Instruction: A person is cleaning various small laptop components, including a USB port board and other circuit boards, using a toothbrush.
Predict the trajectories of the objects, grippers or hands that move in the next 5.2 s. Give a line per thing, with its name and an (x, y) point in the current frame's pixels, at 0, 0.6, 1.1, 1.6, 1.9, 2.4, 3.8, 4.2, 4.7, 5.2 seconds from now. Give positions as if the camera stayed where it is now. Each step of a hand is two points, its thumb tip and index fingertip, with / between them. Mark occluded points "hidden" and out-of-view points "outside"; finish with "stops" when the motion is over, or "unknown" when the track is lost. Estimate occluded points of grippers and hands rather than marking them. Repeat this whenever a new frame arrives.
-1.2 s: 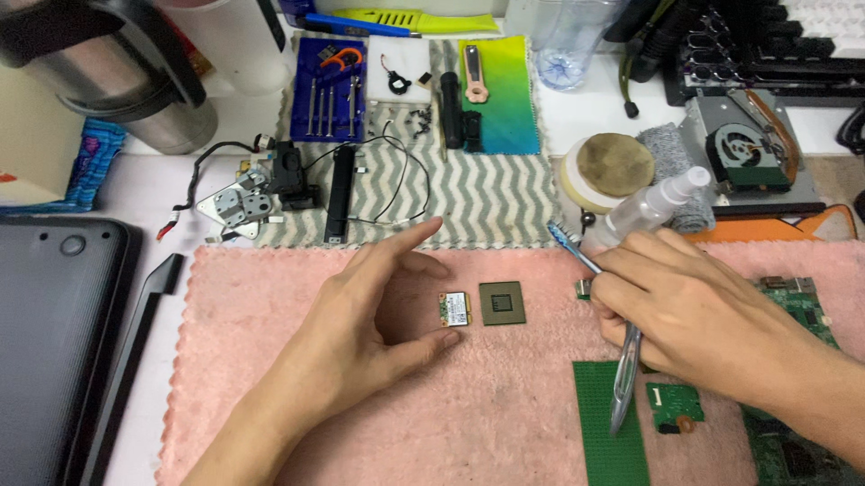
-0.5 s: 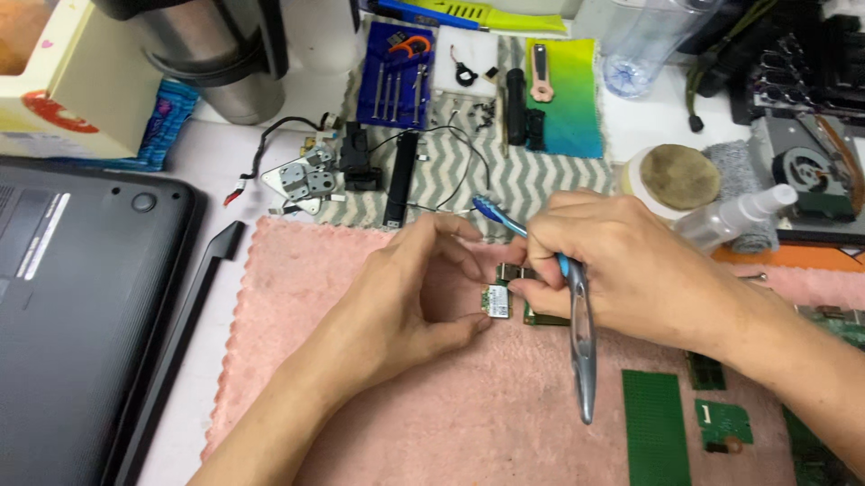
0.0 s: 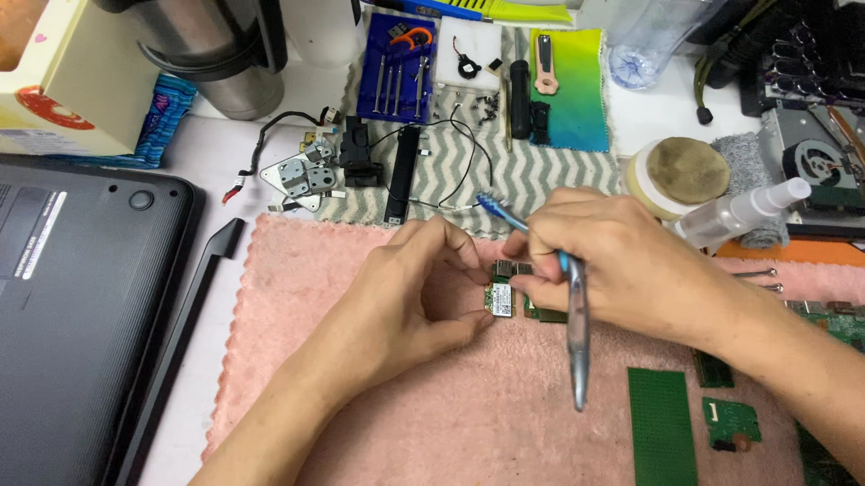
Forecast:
blue and grey toothbrush: (573, 283) (632, 295) (643, 318) (669, 323) (742, 382) (861, 452) (742, 443) (734, 409) (804, 403) (805, 399)
square CPU chip: (543, 309) (556, 301) stops
small green circuit board with copper ring: (731, 423) (731, 423) (731, 423) (731, 423) (731, 423) (731, 423) (614, 409) (474, 298) (452, 296) (439, 294)
left hand: (482, 321)/(473, 276) (485, 325)/(482, 278) (503, 283)/(507, 253) (502, 285)/(507, 242) (500, 277)/(507, 234) (504, 283)/(511, 232) (630, 485)/(631, 390) (461, 340)/(476, 258) (449, 330)/(453, 255) (457, 352)/(454, 261)
right hand: (521, 285)/(566, 280) (559, 282)/(623, 294) (569, 323)/(636, 318) (591, 328)/(661, 331) (652, 375)/(742, 396) (747, 433)/(847, 471) (649, 440)/(745, 465) (629, 406)/(729, 437) (705, 398)/(793, 430) (726, 404)/(801, 405)

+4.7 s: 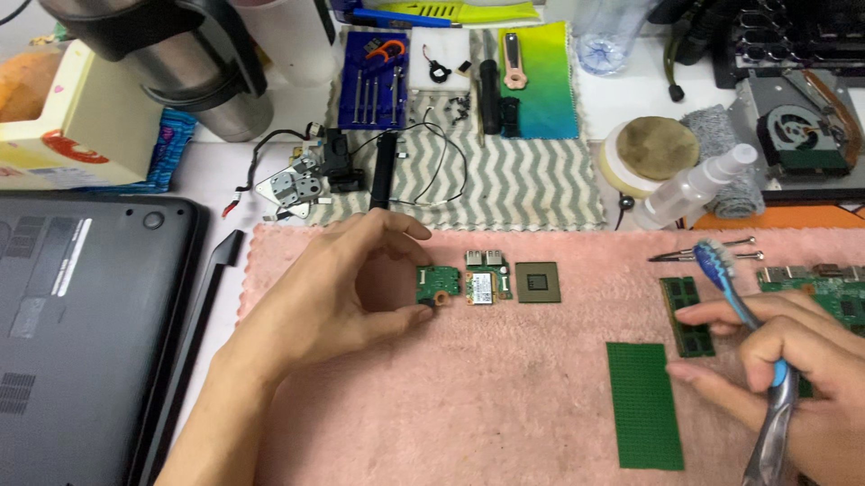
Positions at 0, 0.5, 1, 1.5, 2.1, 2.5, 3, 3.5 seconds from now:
blue and grey toothbrush: (776, 362) (789, 361) (769, 335) (767, 355) (839, 395) outside (764, 418) (586, 403)
RAM stick: (687, 317) (687, 317) (687, 317) (671, 330) (767, 367) (800, 387) (701, 418) (522, 402)
green perforated board: (645, 405) (645, 405) (645, 405) (645, 405) (648, 409) (647, 419) (471, 388) (449, 380)
left hand: (428, 315)/(426, 245) (440, 335)/(432, 252) (424, 316)/(440, 246) (443, 318)/(440, 258) outside/(676, 376) outside/(702, 380) (470, 476)/(477, 367) (433, 462)/(443, 368)
right hand: (684, 365)/(766, 388) (714, 372)/(785, 367) (695, 366)/(766, 348) (680, 383)/(761, 367) (733, 404)/(833, 400) (766, 425)/(864, 419) (676, 448)/(751, 438) (531, 425)/(578, 411)

